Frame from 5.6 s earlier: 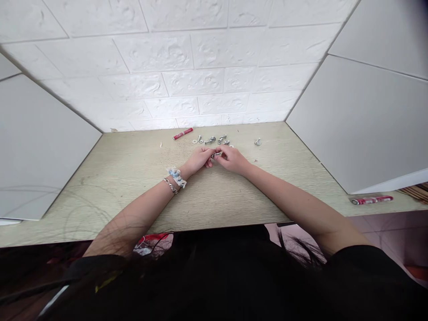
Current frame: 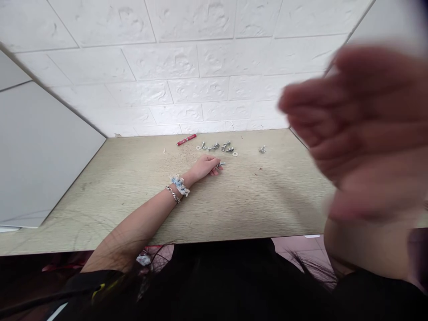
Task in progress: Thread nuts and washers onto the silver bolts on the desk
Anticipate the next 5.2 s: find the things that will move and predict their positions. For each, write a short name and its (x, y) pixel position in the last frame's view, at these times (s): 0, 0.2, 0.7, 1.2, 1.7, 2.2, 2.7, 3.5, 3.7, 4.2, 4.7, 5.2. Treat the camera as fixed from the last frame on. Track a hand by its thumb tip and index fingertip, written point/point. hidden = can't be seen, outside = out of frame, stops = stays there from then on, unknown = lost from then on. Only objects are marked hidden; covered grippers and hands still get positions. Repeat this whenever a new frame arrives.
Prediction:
silver bolt: (221, 164) (221, 163) (221, 163) (217, 155) (219, 155) (222, 155) stops
left hand: (219, 161)/(222, 171) (219, 161)/(221, 170) (219, 160)/(222, 169) (214, 153)/(213, 165) (221, 157)/(218, 150) (221, 152)/(219, 150) (223, 156)/(223, 149) (222, 159)/(226, 153) (221, 157)/(224, 151) stops

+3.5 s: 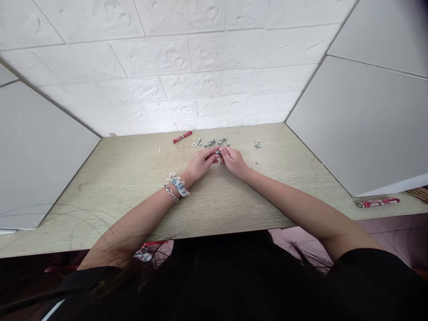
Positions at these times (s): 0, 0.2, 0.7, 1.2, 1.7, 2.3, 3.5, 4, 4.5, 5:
right hand: (220, 146)/(220, 158) (218, 148)/(217, 157) (215, 154)/(215, 152) (218, 150)/(217, 154) (218, 151)/(215, 147) (217, 151)/(215, 150) (218, 149)/(216, 152) (217, 150)/(214, 150) (215, 151)/(214, 150) (215, 153)/(215, 150)

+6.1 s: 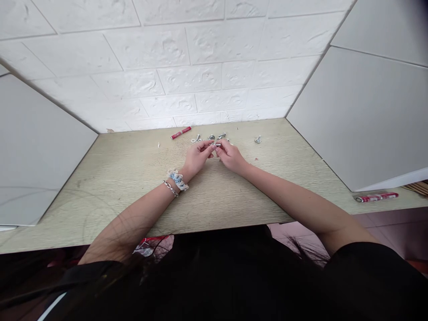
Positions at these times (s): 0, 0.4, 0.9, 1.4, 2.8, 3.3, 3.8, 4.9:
silver bolt: (217, 144) (216, 146) (223, 185) (233, 195) (245, 143) stops
silver bolt: (198, 137) (198, 137) (198, 137) (198, 137) (198, 137) (198, 137) hidden (181, 140)
left hand: (217, 145)/(216, 143) (218, 146)/(218, 144) (215, 148)/(217, 149) (211, 145)/(214, 150) (216, 156)/(218, 159) (201, 141)/(201, 132) (199, 141)/(200, 143) (185, 132)/(188, 128)
right hand: (214, 148)/(214, 148) (214, 148)/(214, 147) (217, 148)/(215, 152) (223, 203)/(214, 184) unknown

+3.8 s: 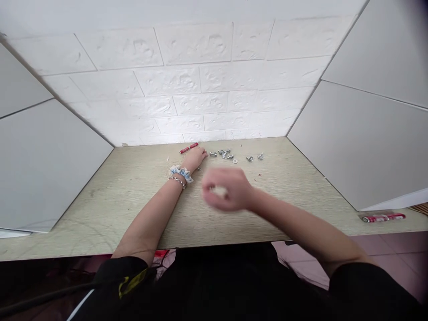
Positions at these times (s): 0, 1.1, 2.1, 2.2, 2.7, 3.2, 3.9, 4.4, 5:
silver bolt: hidden (190, 154) (186, 152) (186, 152) (189, 153) (191, 154) (193, 156) (198, 157) (209, 161)
flat silver washer: (235, 160) (235, 160) (235, 160) (235, 160) (235, 160) (235, 160) (234, 160) (233, 159) (209, 150)
silver hex nut: (199, 169) (199, 169) (199, 169) (199, 169) (199, 168) (198, 156) hidden hidden hidden
left hand: (205, 155)/(206, 158) (193, 147)/(196, 144) (187, 146)/(189, 141) (186, 145)/(189, 142) (191, 146)/(195, 144) unknown

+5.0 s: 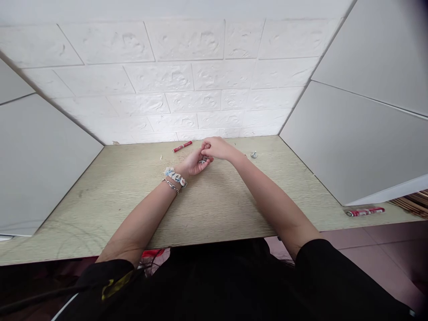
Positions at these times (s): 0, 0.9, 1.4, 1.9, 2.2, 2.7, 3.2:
silver bolt: (203, 160) hidden hidden hidden hidden (208, 159) (213, 162)
left hand: (206, 148)/(210, 153) (205, 148)/(206, 154) (215, 153)/(209, 163) (213, 153)/(215, 159) (213, 150)/(215, 158) (210, 153)/(209, 162) (222, 164)/(219, 167)
right hand: (205, 152)/(203, 151) (209, 152)/(207, 153) (210, 163)/(209, 166) (209, 164)/(209, 167) (209, 161)/(208, 166) (220, 156)/(221, 158) (217, 160)/(216, 161)

